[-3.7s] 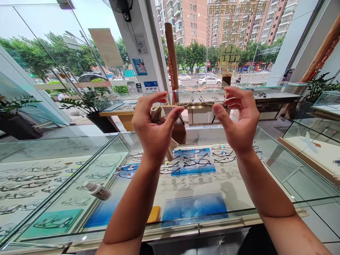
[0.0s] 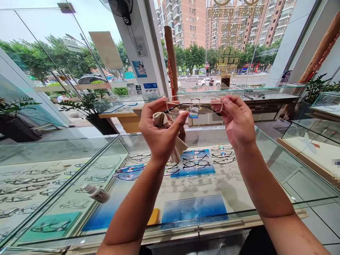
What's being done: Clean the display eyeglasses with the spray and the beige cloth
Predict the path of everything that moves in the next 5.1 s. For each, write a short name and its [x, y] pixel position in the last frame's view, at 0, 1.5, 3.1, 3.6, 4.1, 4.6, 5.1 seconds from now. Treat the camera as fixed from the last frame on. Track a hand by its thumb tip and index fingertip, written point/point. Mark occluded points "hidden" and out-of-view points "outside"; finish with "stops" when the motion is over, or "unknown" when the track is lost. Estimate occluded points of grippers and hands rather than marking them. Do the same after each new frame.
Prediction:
thin metal-framed eyeglasses with dark temple tips: [195, 106] [202, 112] hidden [217, 184] stops
clear plastic-framed eyeglasses: hidden hidden hidden hidden hidden [207, 127] [195, 122]
beige cleaning cloth: [169, 135] [179, 168] hidden hidden [179, 216] [174, 182] [169, 156]
left hand: [188, 114]/[167, 100] [198, 111]/[203, 119] unknown
right hand: [223, 101]/[219, 101] [206, 119]/[204, 116] unknown

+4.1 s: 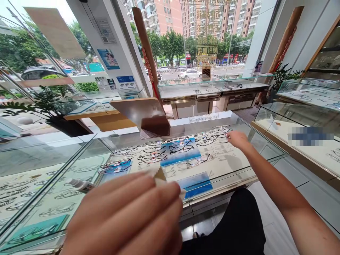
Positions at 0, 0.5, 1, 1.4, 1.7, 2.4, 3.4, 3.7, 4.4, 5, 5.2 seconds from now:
clear plastic-framed eyeglasses: hidden [181, 111] [171, 108] [169, 104] [171, 102] [178, 102] [187, 91] [185, 89] [182, 111] [175, 134] [173, 136]
beige cleaning cloth: [161, 176] [154, 153] [148, 135] [151, 130] [150, 127] [140, 123] [141, 182] [143, 174] stops
small white spray bottle: [82, 186] [82, 186] [82, 186] [82, 186] [82, 186] [82, 186] [82, 186] [95, 173] [126, 144] [162, 137] [161, 137]
right hand: [230, 139]/[228, 140] [189, 113]/[177, 114] [176, 113]/[166, 112] [168, 106]/[172, 107] [167, 106]/[173, 106] [175, 102]/[182, 105] [187, 87]/[190, 94] [185, 88]/[189, 92] [180, 109]/[187, 111] [175, 137]/[180, 139] [173, 140]/[178, 142]

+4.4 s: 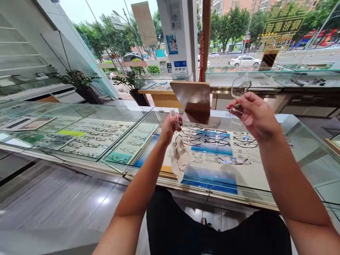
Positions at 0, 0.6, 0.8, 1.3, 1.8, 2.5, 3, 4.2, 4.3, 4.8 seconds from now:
clear plastic-framed eyeglasses: [239, 101] [217, 125] [215, 126] [224, 122] [230, 121] [231, 119] [230, 119] [242, 104] [249, 92] [233, 87]
beige cleaning cloth: [181, 157] [181, 157] [181, 157] [181, 157] [181, 157] [181, 157] [182, 156] [222, 110] [226, 100] [224, 107]
small white spray bottle: [175, 121] [205, 124] [204, 125] [211, 131] [172, 104] [174, 115] stops
left hand: [179, 115]/[179, 118] [207, 120]/[206, 128] [210, 122]/[206, 129] [217, 133]/[211, 133] [178, 108]/[176, 104] [179, 119]/[174, 117] [175, 145]/[171, 144] [215, 97]/[211, 105] [220, 88]/[215, 97] [229, 87]/[215, 97]
right hand: [240, 99]/[243, 103] [218, 128]/[220, 131] [215, 130]/[218, 134] [223, 123]/[224, 127] [229, 119]/[231, 123] [230, 118]/[232, 122] [229, 119]/[232, 122] [246, 102]/[245, 107] [252, 89]/[251, 95] [233, 83]/[233, 89]

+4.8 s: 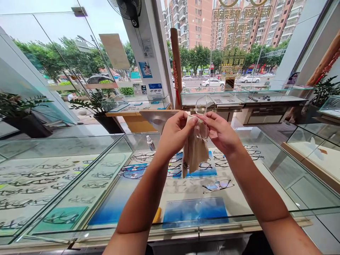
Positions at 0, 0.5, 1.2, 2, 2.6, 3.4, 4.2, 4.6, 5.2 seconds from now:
clear plastic-framed eyeglasses: [203, 118] [208, 117] [207, 109] [206, 112] [203, 110] [203, 111] [201, 127] [201, 130] [200, 134]
beige cleaning cloth: [195, 147] [200, 144] [203, 148] [204, 138] [200, 136] [202, 141] [193, 136] [191, 138] [190, 139]
left hand: [200, 118]/[189, 126] [202, 121]/[196, 127] [210, 124]/[207, 130] [214, 128]/[208, 128] [201, 115]/[202, 124] [203, 120]/[200, 133] [197, 122]/[194, 119] [189, 112]/[193, 121] [190, 110]/[190, 122]
right hand: [202, 116]/[204, 119] [207, 110]/[208, 114] [206, 112]/[208, 116] [207, 110]/[208, 115] [203, 112]/[205, 117] [206, 111]/[206, 117] [197, 125]/[203, 129] [196, 128]/[196, 128] [196, 129]/[196, 130]

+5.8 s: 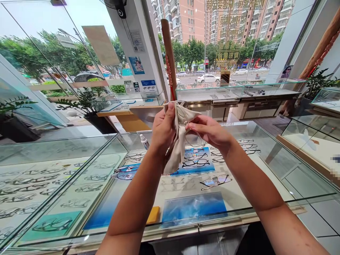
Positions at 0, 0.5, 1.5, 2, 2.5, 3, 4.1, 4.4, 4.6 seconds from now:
clear plastic-framed eyeglasses: [191, 129] [203, 111] [190, 105] [190, 101] [193, 101] stops
beige cleaning cloth: [174, 126] [164, 117] stops
right hand: [187, 126]/[186, 126] [206, 110]/[206, 116] [208, 115]/[216, 103] [207, 114]/[216, 100] [207, 115]/[217, 98] [208, 113]/[217, 98] stops

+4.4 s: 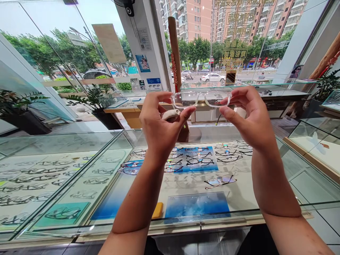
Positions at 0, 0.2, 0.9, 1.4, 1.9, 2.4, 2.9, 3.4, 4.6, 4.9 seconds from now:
beige cleaning cloth: [171, 115] [171, 115] [172, 115] [172, 116] [173, 115] [174, 114] [174, 116] [175, 117] [176, 118] [179, 129]
right hand: [219, 110]/[227, 97] [218, 110]/[228, 95] [223, 108]/[227, 95] [222, 109]/[225, 95] [224, 109]/[229, 94] [223, 110]/[230, 92] [233, 100]/[228, 93] [237, 97]/[230, 93] [233, 93]/[223, 96] [230, 95]/[225, 98]

